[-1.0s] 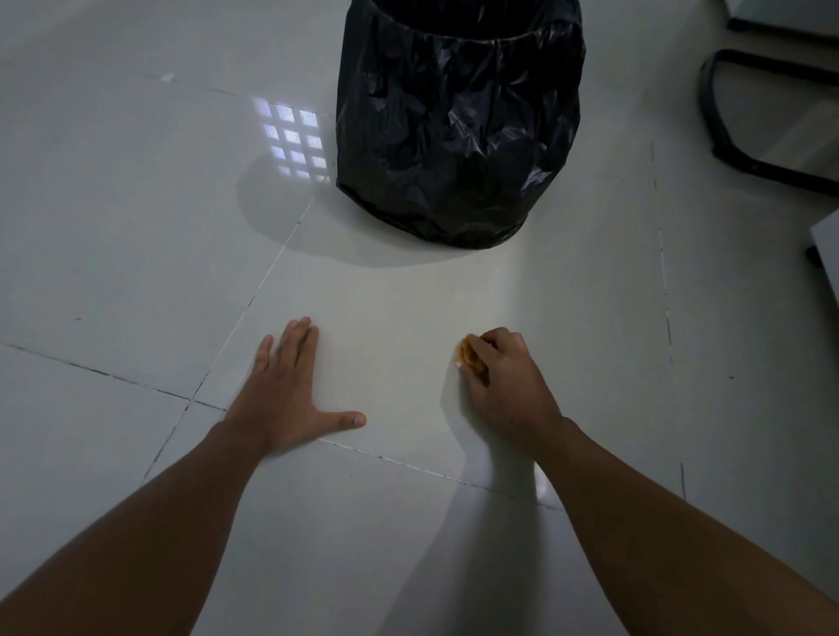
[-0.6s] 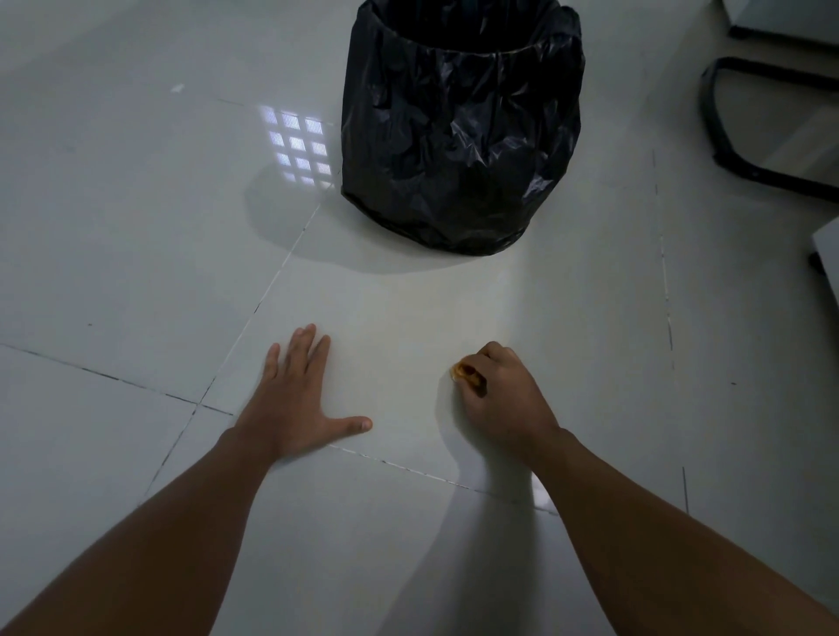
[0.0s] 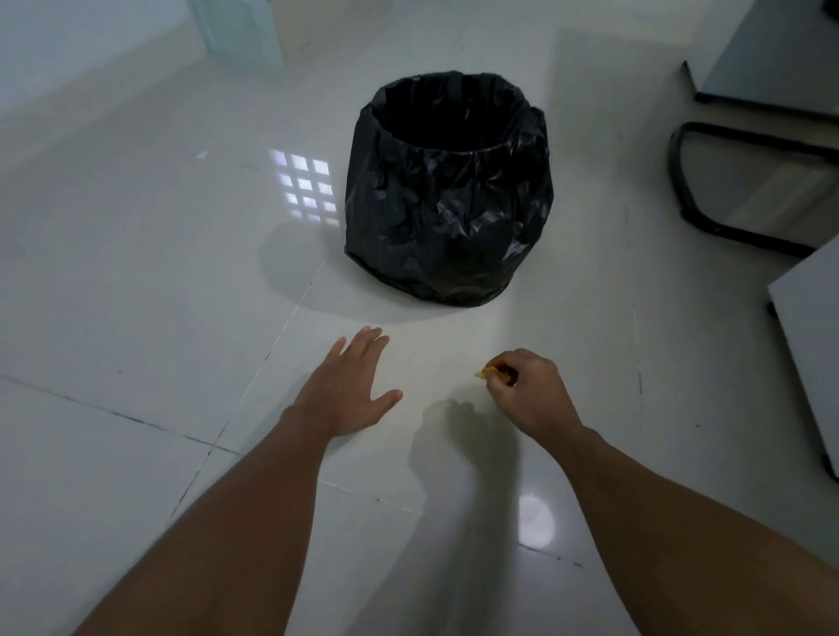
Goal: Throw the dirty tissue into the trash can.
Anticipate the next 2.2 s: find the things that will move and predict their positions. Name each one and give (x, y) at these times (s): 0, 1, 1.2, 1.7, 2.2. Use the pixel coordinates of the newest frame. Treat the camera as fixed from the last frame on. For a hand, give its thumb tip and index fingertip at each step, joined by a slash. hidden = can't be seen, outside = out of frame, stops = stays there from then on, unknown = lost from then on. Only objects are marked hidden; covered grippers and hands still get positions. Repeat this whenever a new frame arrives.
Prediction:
orange-stained crumpled tissue: (493, 374) (469, 325) (463, 322) (458, 346) (442, 241)
left hand: (403, 387)/(383, 332) (435, 214)/(432, 185) (426, 231)/(420, 198) (417, 222)/(410, 194) (422, 170)/(406, 127)
right hand: (493, 375)/(487, 372) (470, 309)/(469, 301) (460, 321)/(457, 306) (459, 340)/(460, 342) (440, 249)/(450, 253)

